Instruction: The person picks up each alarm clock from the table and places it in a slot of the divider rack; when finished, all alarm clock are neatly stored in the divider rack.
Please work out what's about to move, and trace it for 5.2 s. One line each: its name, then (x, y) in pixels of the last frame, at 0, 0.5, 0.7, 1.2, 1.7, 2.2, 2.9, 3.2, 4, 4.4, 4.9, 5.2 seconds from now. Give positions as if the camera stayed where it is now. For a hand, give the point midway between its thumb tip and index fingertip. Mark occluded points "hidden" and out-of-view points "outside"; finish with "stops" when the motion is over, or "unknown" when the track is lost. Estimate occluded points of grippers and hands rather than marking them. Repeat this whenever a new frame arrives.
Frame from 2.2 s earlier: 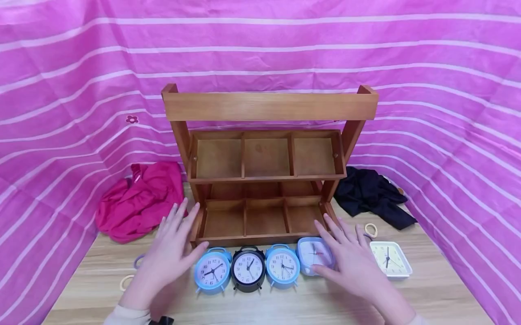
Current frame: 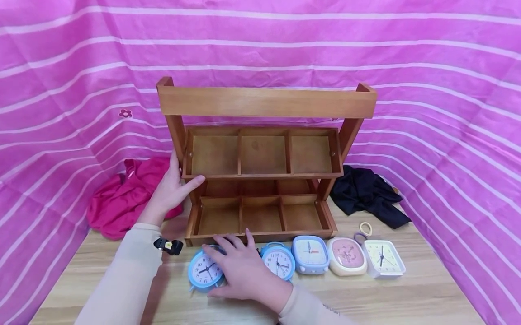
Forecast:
round blue alarm clock: (206, 269) (205, 268) (204, 269) (204, 268) (204, 269) (202, 260) (215, 217) (217, 213) (218, 217) (218, 220) stops
right hand: (199, 273) (195, 273) (196, 272) (197, 273) (196, 273) (195, 263) (207, 220) (210, 216) (211, 220) (212, 221) (210, 221) (214, 224)

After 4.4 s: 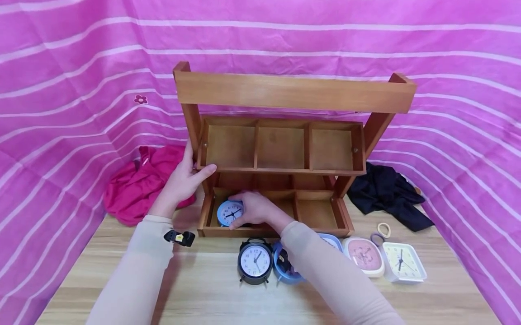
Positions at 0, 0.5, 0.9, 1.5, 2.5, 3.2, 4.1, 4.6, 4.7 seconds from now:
round black alarm clock: (256, 261) (256, 261) (256, 261) (256, 261) (255, 265) (255, 265) (260, 249) (272, 218) (273, 216)
right hand: (225, 214) (223, 214) (228, 218) (242, 253) (242, 269) (243, 268) (248, 253) (263, 221) (264, 219)

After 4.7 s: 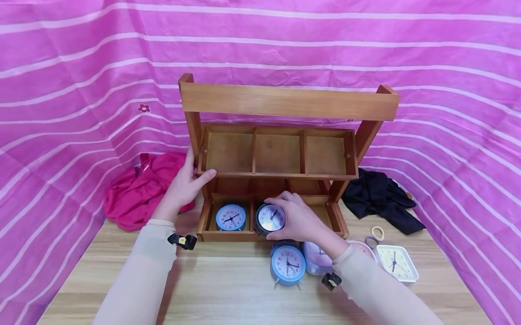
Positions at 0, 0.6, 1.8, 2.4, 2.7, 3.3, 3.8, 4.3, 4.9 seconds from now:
round blue alarm clock: (288, 265) (288, 265) (288, 265) (288, 265) (288, 265) (288, 265) (286, 266) (286, 263) (302, 231)
right hand: (262, 222) (264, 215) (262, 220) (263, 216) (267, 221) (272, 254) (273, 268) (275, 265) (293, 234)

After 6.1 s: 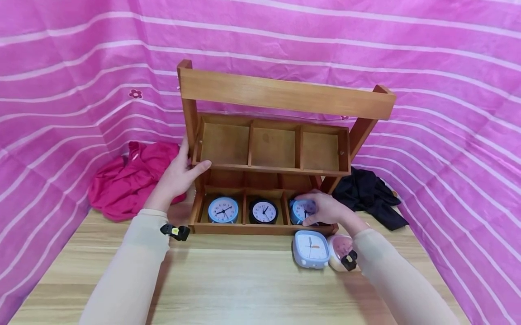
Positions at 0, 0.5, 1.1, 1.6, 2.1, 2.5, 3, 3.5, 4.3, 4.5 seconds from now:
square pale blue alarm clock: (311, 249) (311, 249) (312, 249) (310, 256) (308, 255) (299, 226) (260, 162) (228, 142) (224, 145) (225, 145)
right hand: (296, 213) (298, 212) (303, 251) (302, 262) (298, 256) (290, 228) (250, 163) (217, 140) (217, 143) (231, 151)

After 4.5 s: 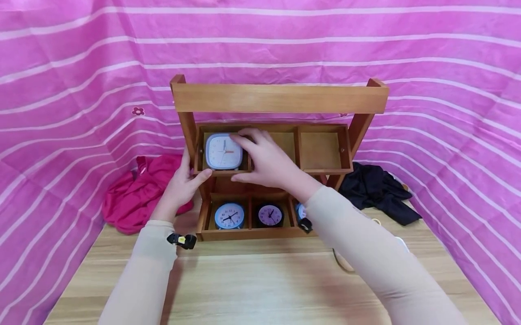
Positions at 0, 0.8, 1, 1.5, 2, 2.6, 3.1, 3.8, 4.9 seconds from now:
pink and cream alarm clock: (349, 255) (349, 255) (354, 250) (354, 251) (355, 231) (316, 166) (276, 148) (274, 153) (275, 152)
right hand: (228, 157) (331, 226) (345, 247) (348, 254) (347, 234) (308, 169) (269, 148) (266, 151) (379, 254)

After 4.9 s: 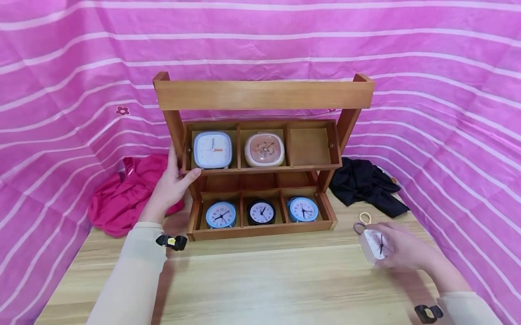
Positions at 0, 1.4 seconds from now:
square white alarm clock: (378, 246) (314, 146)
right hand: (368, 248) (304, 144)

